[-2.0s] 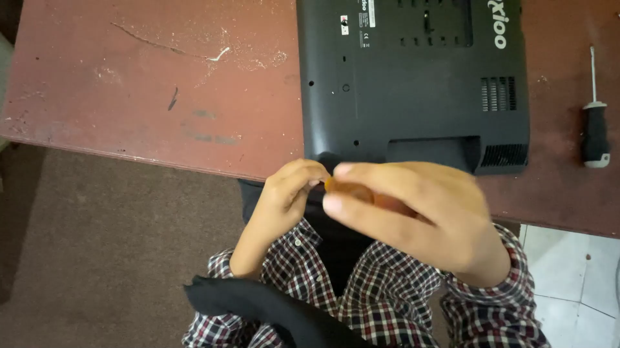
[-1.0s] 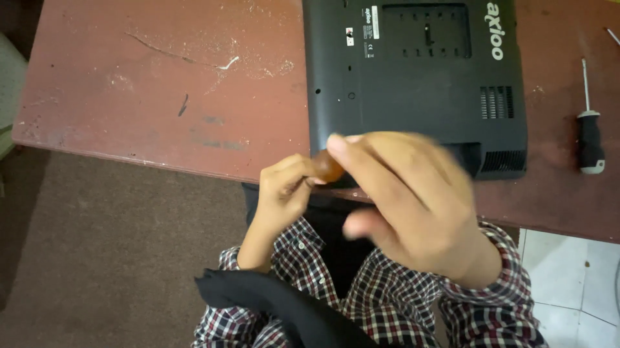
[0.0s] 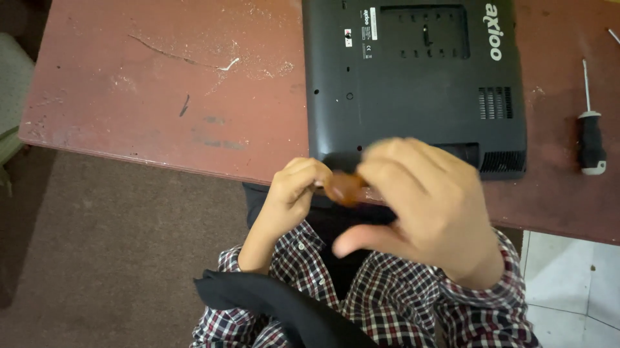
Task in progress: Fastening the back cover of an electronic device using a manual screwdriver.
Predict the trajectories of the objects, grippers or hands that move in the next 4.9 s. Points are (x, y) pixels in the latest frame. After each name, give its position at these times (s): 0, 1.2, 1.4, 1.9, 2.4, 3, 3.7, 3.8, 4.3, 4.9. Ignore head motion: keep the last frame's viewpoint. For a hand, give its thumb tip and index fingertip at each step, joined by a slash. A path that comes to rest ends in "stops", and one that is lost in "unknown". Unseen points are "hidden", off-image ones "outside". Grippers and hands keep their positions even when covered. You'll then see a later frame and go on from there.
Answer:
long orange-handled screwdriver: (342, 189) (347, 192) (347, 192) (341, 190) (350, 184) (355, 189) (347, 195) (338, 188) (344, 196) (343, 194)
left hand: (299, 193)/(325, 191) (322, 172)/(323, 184) (312, 185)/(336, 191) (311, 182)/(333, 193) (330, 180)/(331, 184) (338, 194)/(339, 186) (316, 177)/(337, 192) (311, 181)/(333, 188) (327, 183)/(336, 177) (323, 178)/(334, 182)
right hand: (337, 256)/(367, 183) (348, 193)/(333, 156) (327, 229)/(374, 187) (386, 183)/(349, 169) (324, 230)/(377, 162) (328, 209)/(399, 200) (316, 231)/(366, 184) (348, 215)/(337, 151) (334, 200)/(383, 208) (352, 223)/(335, 194)

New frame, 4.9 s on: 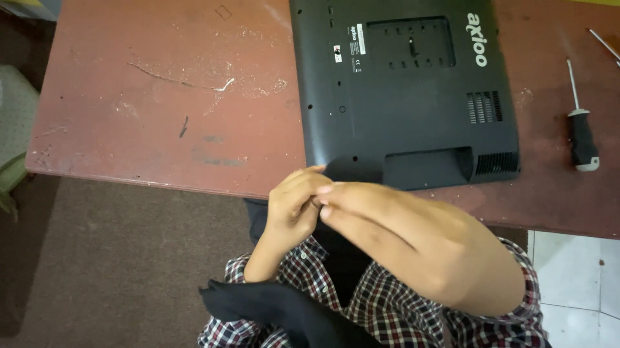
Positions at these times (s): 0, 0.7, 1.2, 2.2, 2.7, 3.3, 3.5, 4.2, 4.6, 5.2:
black Axioo all-in-one computer: (405, 79) (405, 79) (405, 79) (405, 79) (406, 75) (394, 74) (389, 75) (367, 112) (378, 106) (387, 86)
long orange-handled screwdriver: (339, 204) (339, 202) (338, 202) (269, 115) (272, 71) (372, 37) (379, 50) (401, 127) (380, 105) (416, 98)
left hand: (319, 189)/(331, 191) (326, 186)/(336, 189) (322, 196)/(329, 204) (273, 156)/(279, 160) (281, 89)/(283, 84) (354, 62)/(350, 61) (364, 75)/(359, 75) (393, 160)/(385, 158) (366, 132)/(362, 131) (410, 129)/(403, 127)
right hand: (347, 233)/(328, 206) (301, 244)/(381, 224) (303, 239)/(381, 219) (556, 114)/(552, 120) (521, 142)/(523, 132) (509, 118)/(511, 114) (514, 104)/(515, 99) (542, 47)/(538, 41) (494, 131)/(489, 127) (488, 50)/(483, 54)

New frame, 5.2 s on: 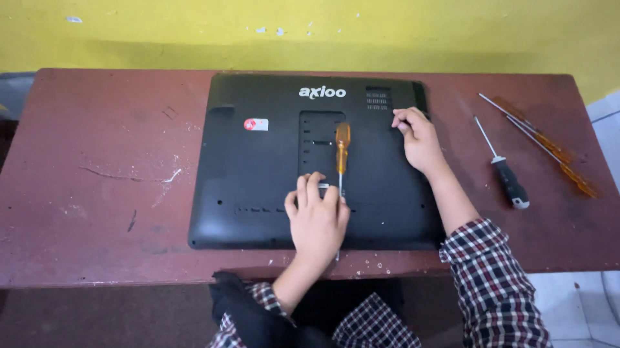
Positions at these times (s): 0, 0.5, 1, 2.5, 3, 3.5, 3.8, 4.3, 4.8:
long orange-handled screwdriver: (341, 174) (268, 197) (322, 246) (459, 320) (450, 315) (470, 309) (458, 290) (488, 261) (496, 265)
left hand: (341, 201)/(335, 200) (288, 219)/(297, 224) (329, 276)/(334, 277) (303, 277)/(309, 276) (306, 273)/(311, 273) (307, 256)/(312, 257) (319, 249)/(328, 249) (357, 262)/(360, 260) (373, 277)/(372, 277)
right hand: (400, 123)/(396, 127) (357, 201)/(361, 200) (330, 284)/(338, 284) (458, 324)/(413, 311) (442, 317)/(424, 310) (467, 309)/(432, 298) (453, 293)/(419, 284) (477, 267)/(472, 257) (481, 277)/(477, 267)

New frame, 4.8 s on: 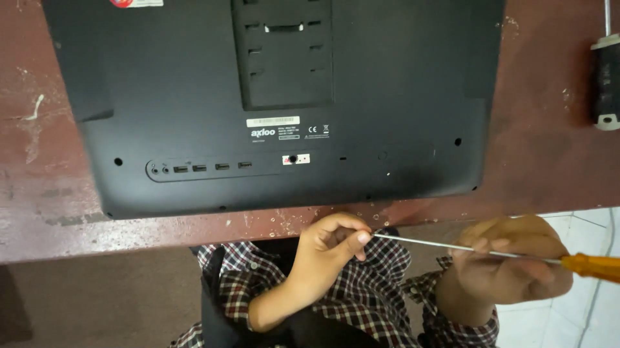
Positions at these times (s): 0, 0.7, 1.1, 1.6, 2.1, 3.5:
long orange-handled screwdriver: (560, 262) (561, 238) (535, 252) (516, 278) (478, 272) hidden
left hand: (366, 235)/(366, 233) (372, 239)/(367, 230) (354, 230)/(353, 230) (334, 228)/(328, 228) (313, 221)/(312, 217) (87, 210)/(101, 212)
right hand: (526, 268)/(527, 262) (537, 250)/(507, 232) (535, 254)/(502, 256) (612, 319)/outside (551, 332)/(516, 283) unknown

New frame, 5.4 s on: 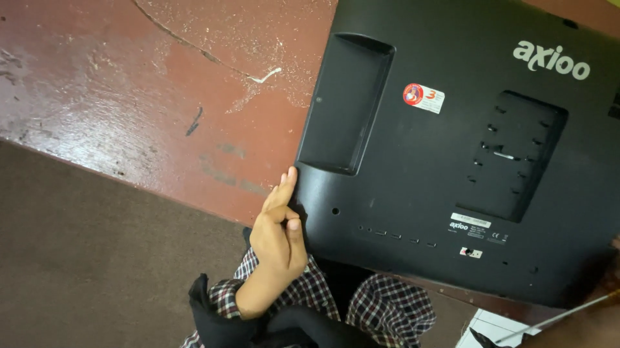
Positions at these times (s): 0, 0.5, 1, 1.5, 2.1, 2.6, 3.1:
black Axioo all-in-one computer: (470, 150) (455, 171) (461, 181) (484, 201) (486, 202) (491, 189) (476, 207)
long orange-handled screwdriver: hidden hidden hidden (584, 290) (586, 297) (577, 299) (554, 293)
left hand: (293, 218)/(300, 216) (299, 237)/(307, 237) (289, 263)/(292, 256) (307, 258)/(303, 261) (339, 239)/(330, 220) (330, 244)/(327, 228) (300, 270)/(289, 252)

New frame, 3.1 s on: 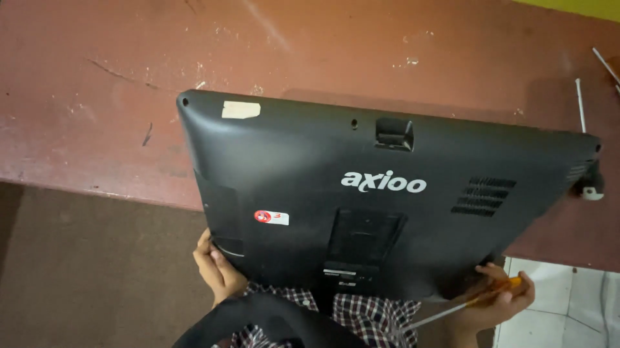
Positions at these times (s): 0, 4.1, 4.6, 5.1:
black Axioo all-in-one computer: (373, 203) (390, 262) (307, 194) (322, 195)
left hand: (213, 253)/(212, 238) (209, 237)/(217, 234) unknown
right hand: (509, 291)/(518, 275) outside (449, 289)/(462, 269) (448, 291)/(449, 294)

